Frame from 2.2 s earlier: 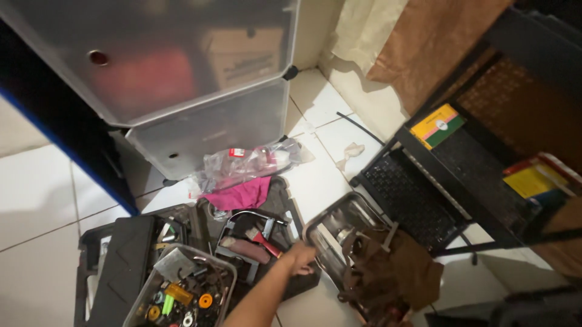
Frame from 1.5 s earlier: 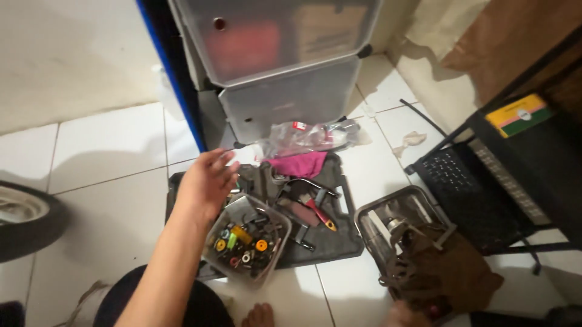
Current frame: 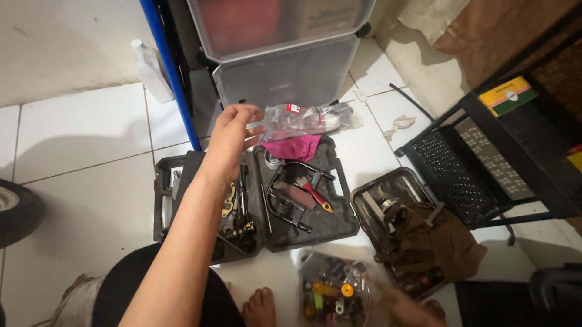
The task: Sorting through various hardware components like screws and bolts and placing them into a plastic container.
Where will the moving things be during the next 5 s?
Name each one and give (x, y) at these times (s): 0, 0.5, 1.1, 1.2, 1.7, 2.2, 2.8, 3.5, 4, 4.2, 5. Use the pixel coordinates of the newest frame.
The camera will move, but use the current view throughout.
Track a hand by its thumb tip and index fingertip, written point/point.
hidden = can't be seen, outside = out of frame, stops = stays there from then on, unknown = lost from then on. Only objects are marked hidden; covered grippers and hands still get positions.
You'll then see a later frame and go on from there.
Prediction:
clear plastic tub of hardware parts: (336, 291) (332, 276) stops
red paintbrush and sandpaper piece: (306, 193) (306, 193) (317, 195) (332, 210) (344, 225) stops
black tubular metal bracket: (296, 195) (296, 195) (296, 195) (296, 195) (294, 193) (294, 169) (449, 141) outside outside outside outside
left hand: (249, 110)/(254, 109) (257, 110)/(261, 110) (270, 93)/(275, 92) (270, 93)/(274, 92) (266, 90)/(270, 88) (267, 88)/(271, 87) (292, 103)/(292, 98) outside outside outside outside
right hand: (376, 288)/(368, 273) (349, 231)/(351, 217) (323, 207)/(327, 202) (337, 216)/(343, 206) (299, 193)/(302, 193) (304, 185)/(310, 184) (470, 161)/(474, 178) outside outside outside outside/(541, 326)

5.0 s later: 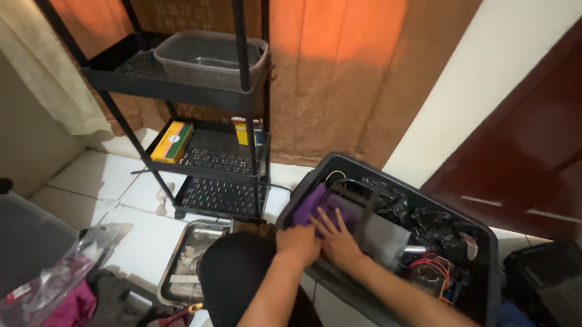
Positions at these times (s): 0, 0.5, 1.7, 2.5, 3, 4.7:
purple cloth bag: (309, 207) (302, 218) (203, 259) (190, 273) stops
white tape roll: outside outside outside outside outside (338, 202)
left hand: (319, 245)/(315, 237) (253, 269)/(259, 256) outside outside outside unknown
right hand: (321, 250)/(312, 234) (313, 226)/(307, 220) (188, 230)/(195, 225) outside outside (345, 213)/(351, 207)

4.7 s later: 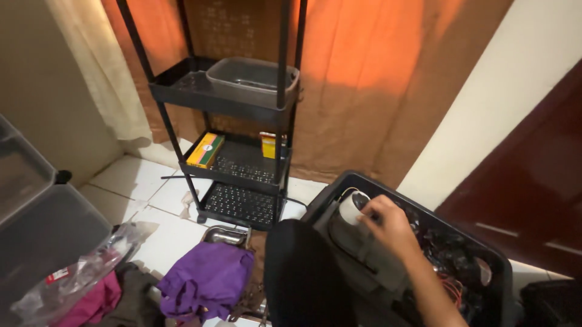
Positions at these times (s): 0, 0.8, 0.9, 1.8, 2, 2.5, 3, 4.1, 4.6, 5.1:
white tape roll: (355, 207) (229, 153) (228, 150) (225, 141) stops
empty dirty clear plastic tub: (253, 81) (253, 81) (253, 81) (253, 81) (253, 81) (253, 81) (253, 81) (253, 81) (253, 81) (236, 73)
right hand: (359, 219)/(365, 214) (232, 160)/(233, 156) (232, 159)/(233, 153) (148, 289)/(134, 289) outside outside outside outside outside/(196, 314) (248, 69)/(246, 64)

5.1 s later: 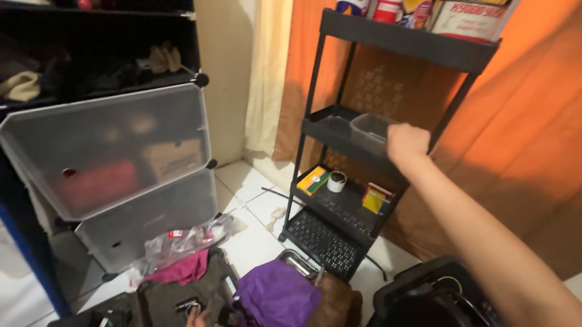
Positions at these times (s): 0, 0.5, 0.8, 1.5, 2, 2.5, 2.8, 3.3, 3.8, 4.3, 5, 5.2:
clear plastic tub of hardware parts: outside outside outside outside outside outside (262, 273) (376, 118) (376, 125) (343, 128) outside outside
empty dirty clear plastic tub: (375, 134) (347, 136) (363, 210) outside outside stops
left hand: (218, 322)/(210, 315) (241, 282)/(235, 265) (249, 282)/(237, 255) (230, 314)/(226, 304) outside outside (214, 269)/(211, 261) (344, 88)/(333, 85) (352, 98)/(339, 101) (298, 108)/(289, 105) outside outside
right hand: (394, 136)/(394, 131) (368, 177)/(372, 174) (399, 260)/(399, 254) outside outside outside (311, 277)/(317, 282) (416, 125)/(415, 127) (394, 130)/(403, 131) (375, 152)/(382, 146) outside outside

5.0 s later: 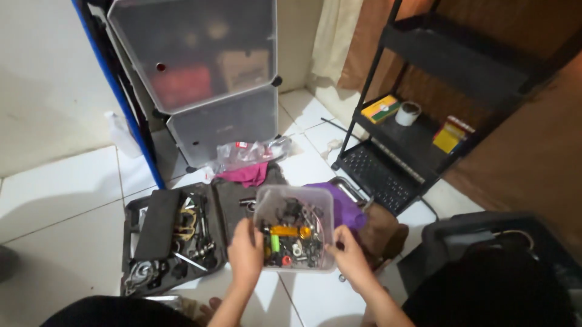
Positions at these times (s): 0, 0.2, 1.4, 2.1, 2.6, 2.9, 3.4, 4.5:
clear plastic tub of hardware parts: (294, 229) (286, 255) (297, 286) stops
empty dirty clear plastic tub: (556, 314) (556, 314) (556, 314) outside (289, 214) (282, 224) (272, 218) (259, 230)
left hand: (257, 228)/(252, 223) (256, 259)/(252, 258) (268, 247)/(256, 233) (263, 216)/(260, 199) (250, 205)/(251, 208) (236, 210)/(246, 221) (229, 206)/(243, 216) (215, 224)/(225, 220)
right hand: (327, 246)/(334, 242) (318, 269)/(324, 264) outside outside (331, 215)/(336, 220) (317, 225)/(324, 228) (321, 225)/(335, 229) (325, 160)/(331, 152)

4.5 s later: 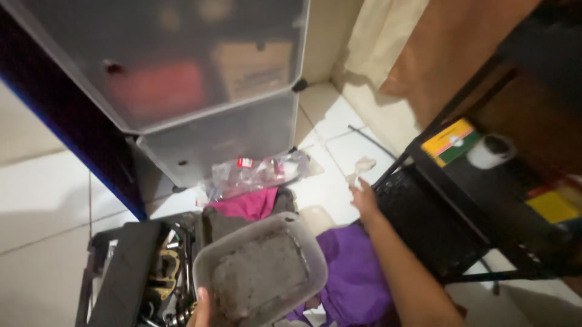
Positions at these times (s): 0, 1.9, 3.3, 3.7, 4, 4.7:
empty dirty clear plastic tub: (259, 271) hidden hidden (265, 244) (269, 240) (321, 264)

